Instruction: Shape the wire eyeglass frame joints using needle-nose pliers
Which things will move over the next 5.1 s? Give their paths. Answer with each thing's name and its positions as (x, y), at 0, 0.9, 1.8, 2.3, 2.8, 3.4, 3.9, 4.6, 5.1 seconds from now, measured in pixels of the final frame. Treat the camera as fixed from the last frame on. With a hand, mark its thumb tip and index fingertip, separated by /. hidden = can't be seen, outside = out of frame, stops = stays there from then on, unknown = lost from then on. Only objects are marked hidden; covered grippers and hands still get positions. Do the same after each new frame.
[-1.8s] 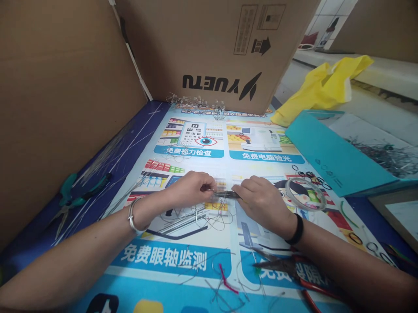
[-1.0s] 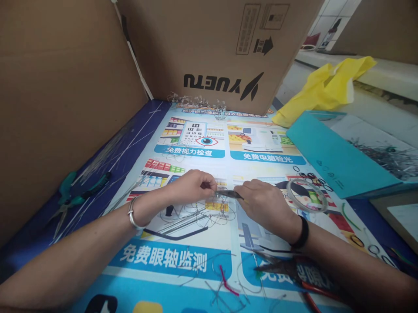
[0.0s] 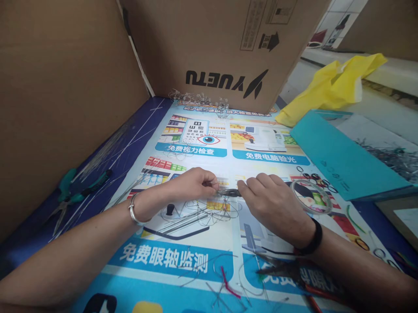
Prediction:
yellow-and-black needle-nose pliers: (234, 193) (234, 190) (230, 183) (229, 183) (230, 184) (233, 184) (245, 185) (243, 182) (230, 176)
thin wire eyeglass frame: (217, 196) (217, 193) (214, 188) (214, 188) (214, 189) (216, 187) (219, 187) (214, 182) (214, 181)
left hand: (213, 193)/(215, 196) (214, 190)/(215, 191) (210, 186)/(212, 189) (210, 185)/(211, 187) (210, 185)/(211, 187) (213, 186)/(213, 188) (213, 187)/(214, 189) (208, 175)/(211, 177) (209, 175)/(212, 179)
right hand: (247, 190)/(242, 188) (248, 188)/(244, 188) (243, 179)/(241, 182) (245, 179)/(242, 184) (243, 180)/(241, 185) (243, 186)/(241, 189) (258, 184)/(256, 190) (259, 184)/(258, 190) (244, 176)/(243, 180)

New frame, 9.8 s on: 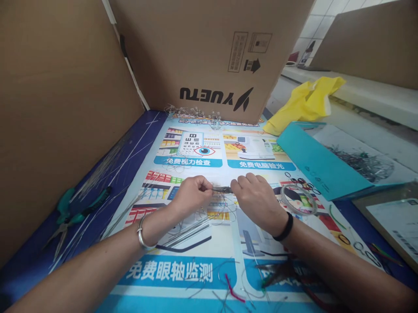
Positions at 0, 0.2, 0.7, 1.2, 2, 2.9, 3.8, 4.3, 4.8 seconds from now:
yellow-and-black needle-nose pliers: (227, 190) (227, 190) (227, 190) (226, 190) (227, 191) (227, 192) (231, 187) (238, 185) (236, 186)
left hand: (210, 192)/(211, 193) (209, 192)/(211, 193) (210, 192)/(211, 193) (209, 192)/(211, 192) (211, 193)/(211, 193) (212, 196)/(212, 196) (209, 184)/(210, 190) (204, 179)/(206, 184) (208, 180)/(209, 183)
right hand: (240, 187)/(237, 190) (239, 189)/(236, 190) (239, 191)/(236, 192) (238, 192)/(236, 193) (238, 192)/(237, 195) (238, 192)/(237, 195) (238, 185)/(235, 184) (224, 197)/(228, 191) (228, 193)/(230, 198)

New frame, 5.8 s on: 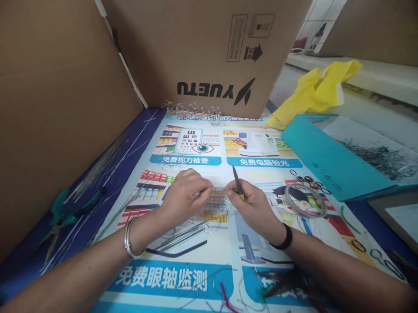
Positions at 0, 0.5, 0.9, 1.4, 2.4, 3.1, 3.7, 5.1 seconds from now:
yellow-and-black needle-nose pliers: (239, 185) (237, 185) (236, 186) (234, 185) (226, 194) stops
right hand: (228, 191)/(228, 194) (229, 191)/(227, 194) (227, 193)/(227, 196) (228, 189)/(227, 193) (240, 196)/(237, 199) stops

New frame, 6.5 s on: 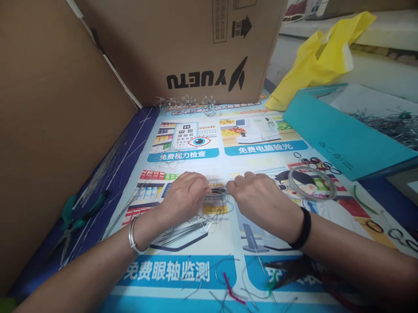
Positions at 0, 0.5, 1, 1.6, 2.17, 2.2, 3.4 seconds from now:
left hand: (208, 189)/(209, 190) (208, 187)/(207, 188) (204, 182)/(203, 183) (204, 183)/(204, 185) (206, 184)/(206, 186) (206, 184)/(206, 186) (204, 181)/(203, 182)

